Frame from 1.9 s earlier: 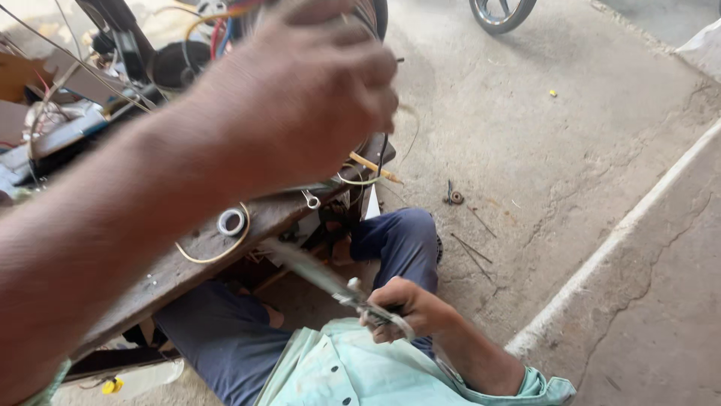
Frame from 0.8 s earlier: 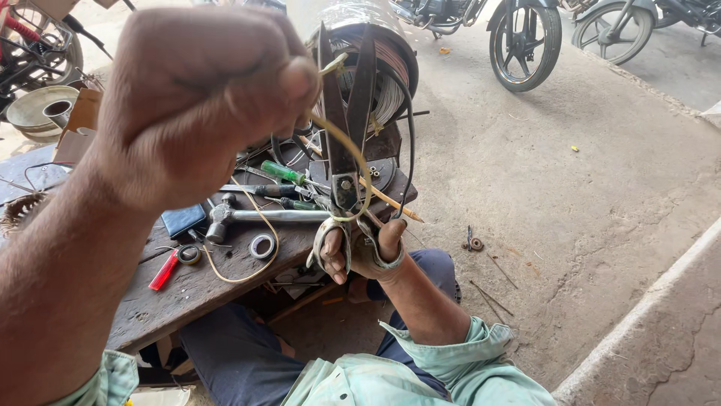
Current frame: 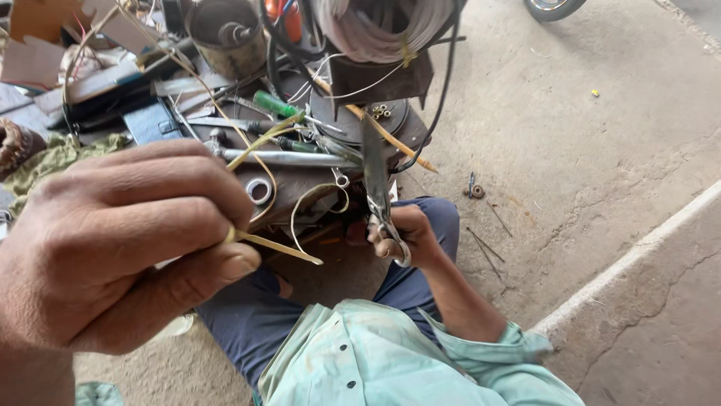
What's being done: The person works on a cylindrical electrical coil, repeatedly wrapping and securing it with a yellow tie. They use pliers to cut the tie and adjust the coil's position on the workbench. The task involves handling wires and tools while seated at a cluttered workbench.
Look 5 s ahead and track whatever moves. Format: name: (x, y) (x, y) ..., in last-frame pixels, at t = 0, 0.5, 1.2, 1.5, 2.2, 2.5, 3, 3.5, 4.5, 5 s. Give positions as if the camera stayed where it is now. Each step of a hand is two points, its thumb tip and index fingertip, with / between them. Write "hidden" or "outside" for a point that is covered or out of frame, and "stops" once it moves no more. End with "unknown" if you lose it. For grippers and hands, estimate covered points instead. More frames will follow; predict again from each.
large metal scissors: (379, 197) (322, 146) (317, 132) stops
yellow tie strip: (265, 242) (328, 191) (332, 149) (416, 21) (373, 89) (353, 125) (301, 76) (311, 70) (319, 58) (290, 84)
cylindrical motor coil with wire leads: (383, 17) (383, 17) (383, 17) (383, 17) (383, 17) outside outside outside outside outside
left hand: (248, 256)/(210, 249) (300, 226)/(314, 215) (277, 149)/(273, 126) (300, 55)/(250, 6) (344, 86)/(335, 68) (377, 121)/(373, 95) (324, 139)/(334, 135) (298, 87)/(284, 60) (354, 91)/(336, 66) (343, 31)/outside
right hand: (382, 253)/(378, 241) (333, 184)/(361, 175) (372, 148)/(369, 139) (433, 23)/outside (359, 78)/(379, 41) (318, 90)/(360, 30) (322, 67)/(352, 22) (343, 76)/(362, 49) (323, 35)/(348, 36) (361, 66)/(358, 41)

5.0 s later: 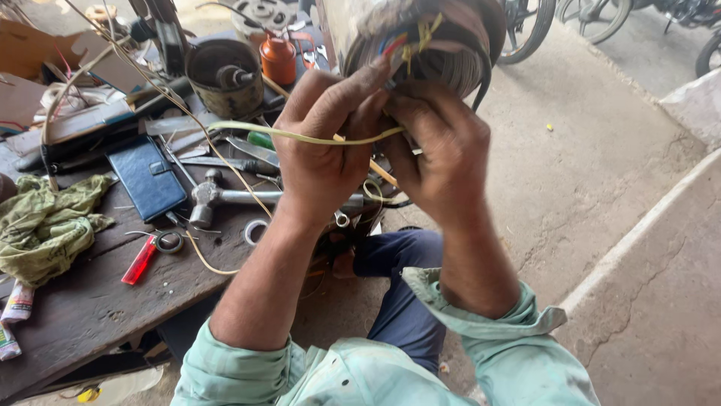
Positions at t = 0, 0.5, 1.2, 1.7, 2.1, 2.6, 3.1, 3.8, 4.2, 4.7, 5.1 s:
yellow tie strip: (321, 140) (337, 179) (326, 192) (359, 208) (358, 179) (362, 214) (358, 206) (376, 208) (374, 208) (455, 238) (442, 195)
cylindrical motor coil with wire leads: (426, 51) (415, 65) (415, 71) (409, 67) (409, 67) (410, 70) (408, 70) (412, 71) (412, 68) (404, 68) (398, 65)
left hand: (378, 95)/(373, 62) (383, 107)/(345, 111) (360, 105)/(331, 110) (361, 135)/(367, 121) (374, 132)/(381, 125) (382, 126)/(380, 126) (364, 132)/(368, 131) (349, 135)/(369, 113) (347, 129)/(374, 110) (349, 132)/(364, 105) (345, 130)/(353, 112)
right hand: (389, 124)/(391, 103) (364, 159)/(419, 116) (384, 144)/(402, 136) (415, 147)/(429, 150) (423, 122)/(436, 125) (388, 160)/(406, 139) (399, 131)/(414, 118) (404, 123)/(426, 90) (406, 121)/(424, 88) (445, 144)/(449, 128) (450, 141)/(459, 118)

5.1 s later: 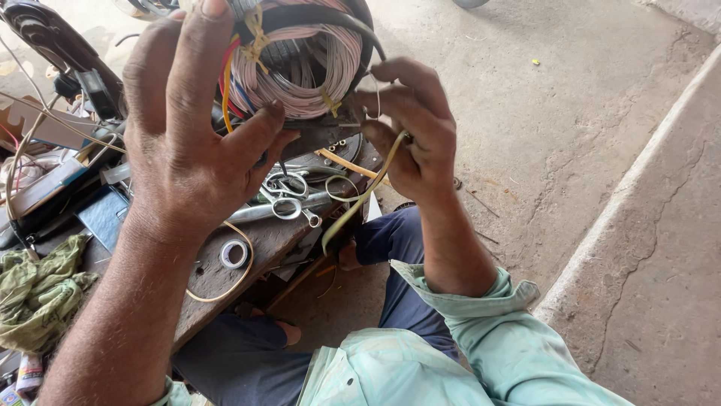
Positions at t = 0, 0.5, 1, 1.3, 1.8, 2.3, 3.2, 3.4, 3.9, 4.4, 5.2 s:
yellow tie strip: (374, 183) (388, 188) (389, 197) (356, 143) (359, 169) (354, 192) (362, 174) (353, 176) (366, 159) (344, 155) (329, 168)
left hand: (262, 140)/(259, 121) (266, 143)/(258, 124) (262, 135)/(258, 93) (271, 130)/(229, 45) (271, 137)/(298, 118) (281, 149)/(269, 79) (282, 138)/(237, 51) (280, 138)/(249, 49) (284, 135)/(275, 78) (280, 142)/(289, 101) (271, 147)/(261, 116)
right hand: (368, 125)/(367, 99) (360, 129)/(360, 112) (364, 92)/(372, 71) (365, 84)/(375, 79) (358, 90)/(367, 79) (345, 117)/(363, 87) (336, 126)/(365, 79) (338, 115)/(361, 74) (349, 84)/(356, 65) (309, 125)/(360, 66) (303, 137)/(356, 74)

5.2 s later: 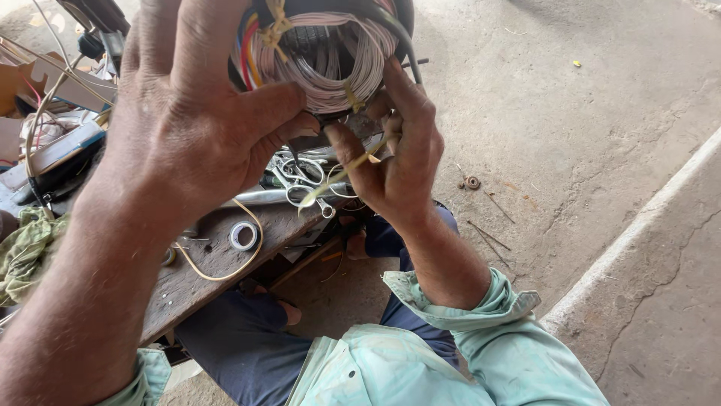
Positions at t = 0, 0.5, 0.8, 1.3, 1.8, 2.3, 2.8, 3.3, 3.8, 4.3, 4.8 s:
yellow tie strip: (351, 166) (383, 177) (367, 167) (363, 164) (415, 233) (327, 225) (316, 187) (304, 197) (308, 137) (315, 47) (387, 184)
cylindrical motor coil with wire leads: (324, 51) (320, 44) (312, 44) (309, 40) (300, 89) (300, 89) (300, 89) (300, 89) (300, 89) (300, 89) (286, 47)
left hand: (292, 138)/(284, 102) (277, 119)/(271, 24) (278, 127)/(250, 9) (296, 119)/(305, 44) (223, 162)/(173, 118) (245, 203)/(236, 194) (285, 160)/(304, 147) (288, 210)/(289, 199) (297, 193)/(296, 184) (307, 209)/(302, 200) (284, 240)/(283, 230)
right hand: (327, 129)/(393, 67) (347, 118)/(399, 61) (329, 129)/(387, 54) (339, 114)/(402, 51) (395, 166)/(424, 136) (350, 204)/(342, 196) (343, 179)/(337, 166) (318, 203)/(311, 188) (379, 158)/(378, 146) (354, 56)/(348, 48) (348, 37)/(352, 30)

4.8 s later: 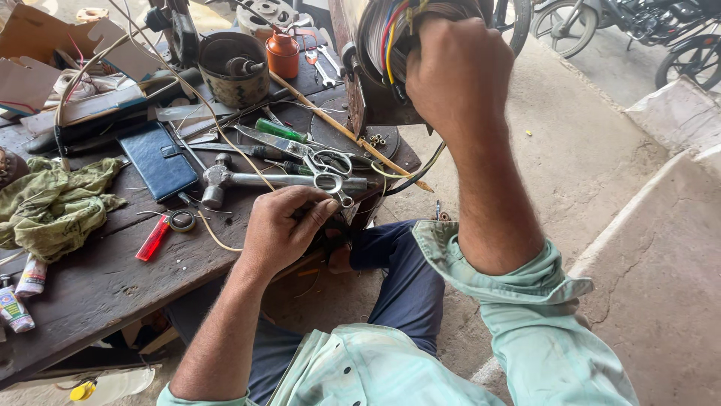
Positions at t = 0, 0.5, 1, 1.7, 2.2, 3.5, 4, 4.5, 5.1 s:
yellow tie strip: (426, 167) (425, 148) (403, 123) (409, 138) (412, 144) (435, 150) (417, 147) (425, 148) (423, 144)
left hand: (333, 204)/(330, 197) (335, 223)/(333, 213) (334, 232)/(333, 222) (350, 222)/(348, 213) (360, 216)/(356, 208) (373, 205)/(369, 198) (369, 184)/(364, 181) (374, 173)/(368, 169) (356, 171)/(349, 169)
right hand: (421, 47)/(424, 43) (424, 41)/(432, 28) (417, 32)/(427, 17) (425, 44)/(428, 28) (412, 57)/(425, 32) (417, 58)/(417, 39) (412, 51)/(417, 41) (410, 53)/(414, 48) (430, 49)/(424, 32)

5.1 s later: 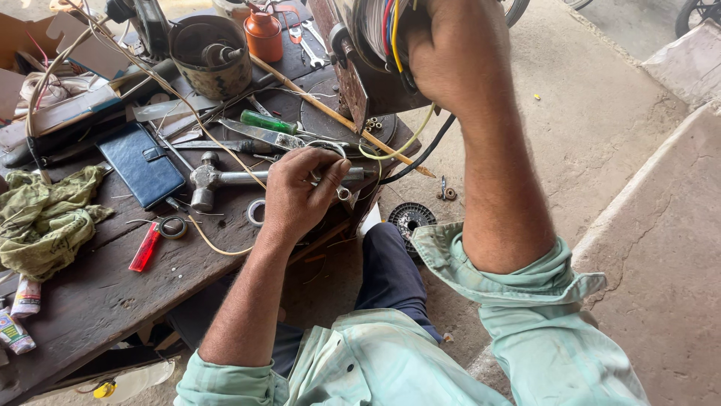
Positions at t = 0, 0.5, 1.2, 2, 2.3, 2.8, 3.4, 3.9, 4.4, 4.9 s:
yellow tie strip: (419, 131) (422, 131) (431, 134) (441, 134) (443, 132) (448, 131) (438, 130) (433, 127) stops
left hand: (348, 165)/(341, 163) (349, 171)/(344, 169) (352, 166)/(347, 165) (365, 99)/(355, 93) (363, 109)/(354, 106) (367, 101)/(359, 96) (381, 64)/(374, 48) (380, 67)/(367, 61) (372, 68)/(360, 59) (371, 63)/(363, 57)
right hand: (421, 21)/(413, 2) (418, 24)/outside (414, 26)/outside (419, 29)/(422, 23) (424, 28)/(418, 1) (427, 30)/(414, 20) (422, 28)/(419, 15) (408, 31)/(409, 20) (402, 28)/(403, 18) (399, 29)/(399, 12)

